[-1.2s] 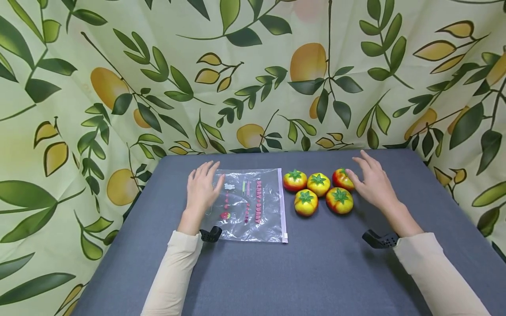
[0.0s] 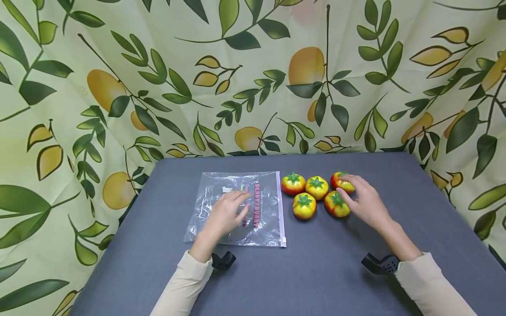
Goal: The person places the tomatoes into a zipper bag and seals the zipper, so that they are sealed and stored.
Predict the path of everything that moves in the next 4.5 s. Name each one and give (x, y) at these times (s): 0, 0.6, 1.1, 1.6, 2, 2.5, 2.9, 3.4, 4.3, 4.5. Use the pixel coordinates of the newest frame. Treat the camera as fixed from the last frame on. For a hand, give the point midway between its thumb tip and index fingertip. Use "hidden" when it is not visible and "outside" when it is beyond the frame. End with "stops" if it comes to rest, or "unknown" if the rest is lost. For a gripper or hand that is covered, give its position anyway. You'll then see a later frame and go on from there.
left hand: (253, 201) (272, 218) (283, 227) (288, 233) (287, 232) (285, 232) (283, 234) (284, 228) stops
right hand: (344, 187) (338, 195) (331, 201) (323, 210) (320, 215) (316, 218) (313, 222) (307, 226) (289, 225) (287, 223)

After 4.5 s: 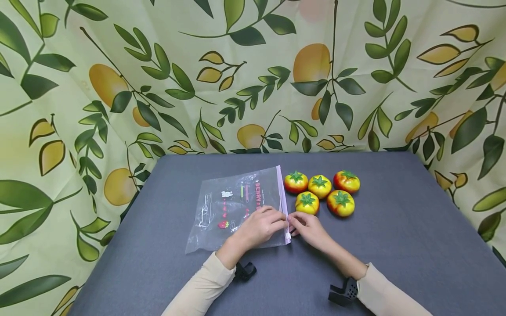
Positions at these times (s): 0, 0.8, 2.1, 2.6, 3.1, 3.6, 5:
left hand: (289, 226) (290, 229) (290, 214) (282, 211) (279, 206) (274, 207) (270, 201)

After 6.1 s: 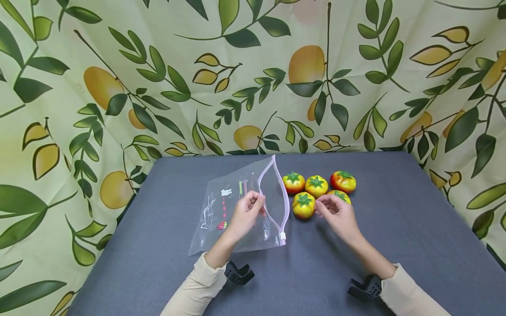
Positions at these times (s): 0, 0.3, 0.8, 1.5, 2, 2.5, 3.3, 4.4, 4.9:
clear zipper bag with pink seal: (240, 206) (240, 207) (238, 208) (237, 208) (235, 208) (232, 210) (228, 207) stops
red and yellow tomato: (338, 201) (338, 201) (338, 201) (338, 201) (337, 203) (337, 203) (337, 202) (338, 195) (332, 191)
left hand: (266, 203) (267, 204) (265, 205) (264, 204) (260, 205) (255, 209) (252, 204) (249, 202) (248, 202)
right hand: (320, 205) (326, 202) (341, 199) (349, 199) (348, 202) (346, 205) (346, 205) (348, 198) (342, 192)

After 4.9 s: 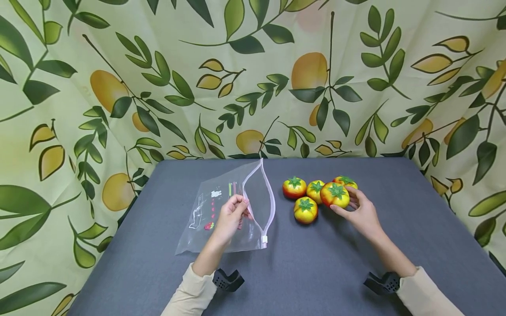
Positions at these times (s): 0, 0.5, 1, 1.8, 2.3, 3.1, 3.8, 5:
red and yellow tomato: (334, 196) (327, 197) (318, 195) (306, 199) (299, 200) (287, 201) (278, 202) (247, 198)
right hand: (344, 197) (337, 197) (327, 198) (314, 200) (307, 200) (295, 202) (284, 204) (282, 209)

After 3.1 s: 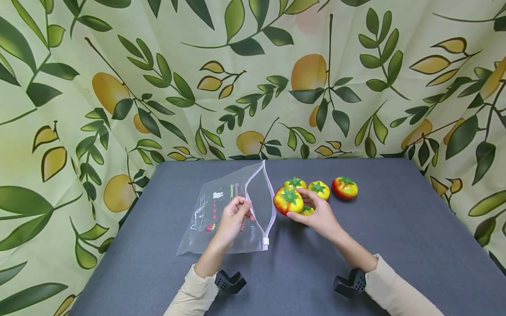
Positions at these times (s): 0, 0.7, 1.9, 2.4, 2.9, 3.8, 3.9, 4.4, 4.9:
red and yellow tomato: (288, 201) (278, 203) (248, 198) stops
right hand: (295, 202) (284, 204) (282, 209) (283, 208) (291, 209) (316, 202) (319, 200) (334, 191) (337, 190)

